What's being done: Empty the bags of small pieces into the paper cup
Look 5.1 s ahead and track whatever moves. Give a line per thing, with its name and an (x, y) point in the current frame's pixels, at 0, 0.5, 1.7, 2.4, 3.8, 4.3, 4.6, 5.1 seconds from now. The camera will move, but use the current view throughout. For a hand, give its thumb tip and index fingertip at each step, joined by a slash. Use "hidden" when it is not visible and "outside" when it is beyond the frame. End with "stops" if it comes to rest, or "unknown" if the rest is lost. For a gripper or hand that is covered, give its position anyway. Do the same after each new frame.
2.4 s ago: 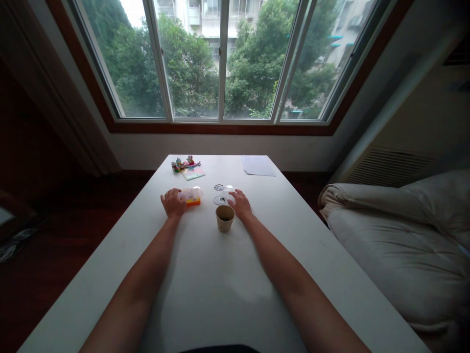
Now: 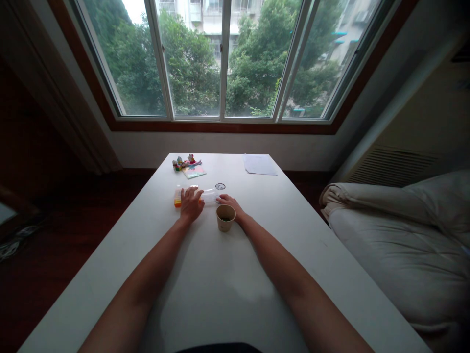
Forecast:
brown paper cup: (225, 218) (225, 218) (225, 218) (225, 218) (225, 218) (225, 218) (225, 218) (180, 196)
clear plastic container with orange base: (183, 197) (180, 197) (169, 195) (164, 195) stops
small clear plastic bag: (209, 196) (206, 195) (194, 191) stops
left hand: (202, 200)/(204, 192) (206, 204)/(208, 197) (198, 200)/(198, 194) (194, 199)/(193, 194) (215, 213)/(224, 201) (197, 196)/(200, 187) (212, 206)/(216, 201) (207, 206)/(205, 201)
right hand: (220, 208)/(216, 200) (219, 209)/(214, 201) (226, 199)/(224, 200) stops

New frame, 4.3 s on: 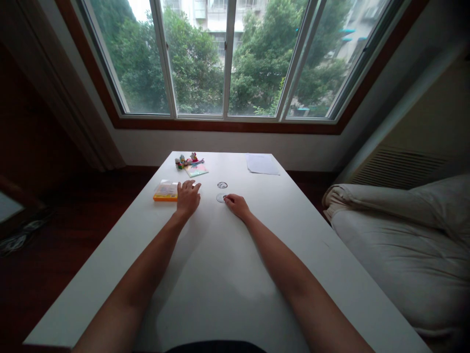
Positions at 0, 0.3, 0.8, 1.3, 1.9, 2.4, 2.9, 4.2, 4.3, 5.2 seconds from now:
brown paper cup: (227, 217) (227, 217) (182, 194) (182, 194) (184, 190) stops
left hand: (199, 194)/(202, 185) (214, 205)/(218, 200) (209, 205)/(207, 200) (203, 200)/(202, 203) (184, 194)/(187, 199) (154, 196)/(155, 195) (174, 191)/(174, 189) (218, 214)/(217, 204) stops
right hand: (227, 199)/(225, 201) (227, 200)/(224, 200) (226, 200)/(225, 201) (227, 200)/(224, 201) (227, 200)/(224, 201) (227, 200)/(225, 201) (226, 200)/(224, 202) (229, 215)/(227, 207) (229, 216)/(227, 207) (225, 219)/(224, 207)

